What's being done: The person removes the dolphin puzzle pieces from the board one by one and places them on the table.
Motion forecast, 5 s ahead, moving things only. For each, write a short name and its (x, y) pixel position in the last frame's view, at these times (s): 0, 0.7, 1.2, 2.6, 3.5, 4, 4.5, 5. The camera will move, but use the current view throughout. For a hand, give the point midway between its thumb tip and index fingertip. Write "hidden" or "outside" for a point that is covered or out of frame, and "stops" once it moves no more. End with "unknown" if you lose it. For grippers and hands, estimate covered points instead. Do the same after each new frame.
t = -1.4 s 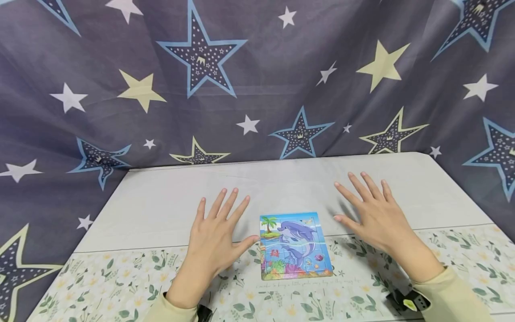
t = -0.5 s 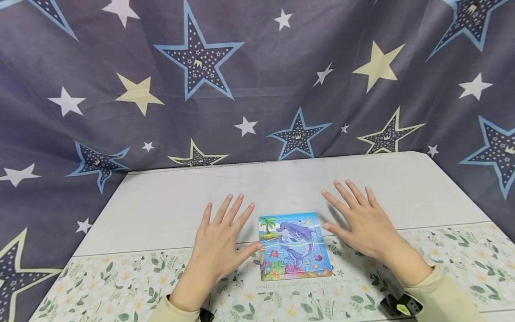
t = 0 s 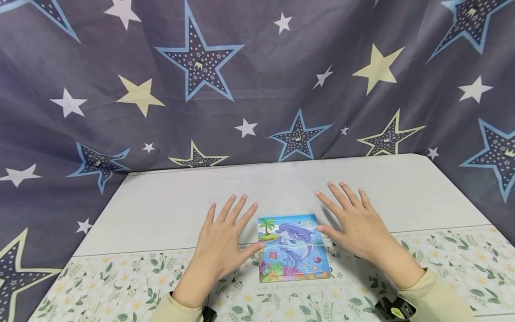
right hand: (311, 208) (291, 213) (282, 217) (266, 228) (266, 229) (264, 228) (265, 221) (267, 217)

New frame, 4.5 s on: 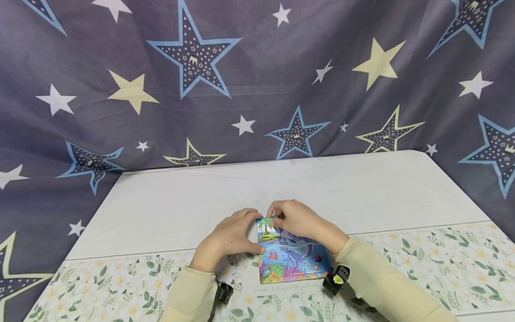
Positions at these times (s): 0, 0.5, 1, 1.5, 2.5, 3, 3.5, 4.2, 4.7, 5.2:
palm tree puzzle piece: (269, 226) (270, 224) (286, 215) (301, 207) (317, 189) stops
right hand: (264, 221) (266, 216) (281, 208) (295, 199) (313, 181) (316, 177) (316, 179) (314, 178) (298, 187) (282, 202)

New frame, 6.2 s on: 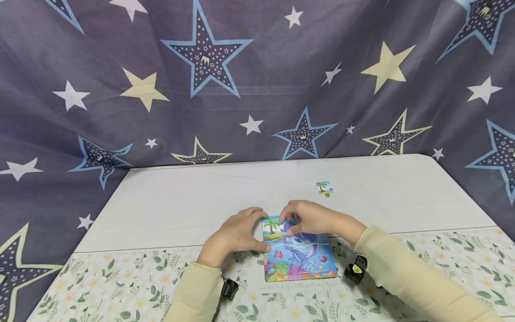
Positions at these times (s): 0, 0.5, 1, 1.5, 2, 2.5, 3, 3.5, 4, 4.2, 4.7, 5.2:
dolphin head puzzle piece: (290, 224) (290, 224) (290, 224) (289, 224) (292, 222) (292, 221) (293, 221) (297, 220) (311, 215) (319, 210) (335, 199) (344, 189)
right hand: (279, 228) (278, 230) (277, 231) (277, 228) (279, 223) (280, 219) (283, 217) (289, 214) (302, 206) (309, 201) (325, 192) (336, 182)

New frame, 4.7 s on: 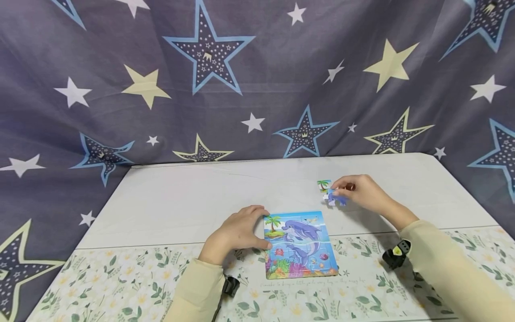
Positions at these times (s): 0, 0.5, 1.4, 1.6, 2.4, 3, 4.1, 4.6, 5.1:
dolphin head puzzle piece: (336, 198) (346, 188) stops
right hand: (327, 191) (338, 181) (340, 177) (340, 178) (339, 179) (326, 190) (303, 217) (298, 229) (299, 232)

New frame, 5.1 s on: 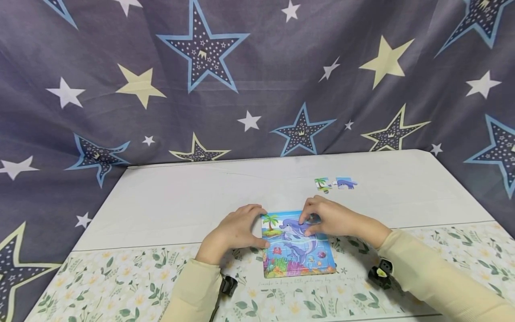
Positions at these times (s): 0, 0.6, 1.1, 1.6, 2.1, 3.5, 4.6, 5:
sky and dolphin back puzzle piece: (311, 220) (311, 220) (311, 220) (309, 219) (309, 218) (338, 211) (363, 192) (367, 186)
right hand: (296, 230) (297, 231) (295, 229) (294, 223) (296, 221) (328, 204) (354, 187) (357, 180)

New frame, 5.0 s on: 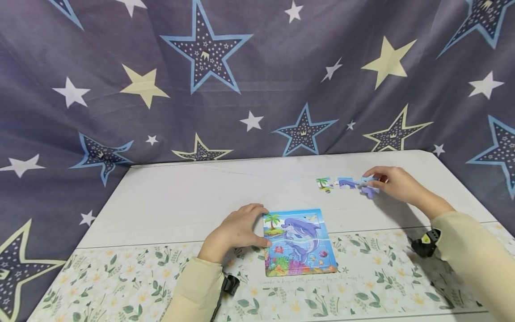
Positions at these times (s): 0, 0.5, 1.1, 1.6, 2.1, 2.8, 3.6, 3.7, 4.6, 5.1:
right hand: (359, 180) (356, 176) (357, 178) (358, 180) (360, 178) (349, 180) (310, 200) (304, 205) (276, 230) (271, 241)

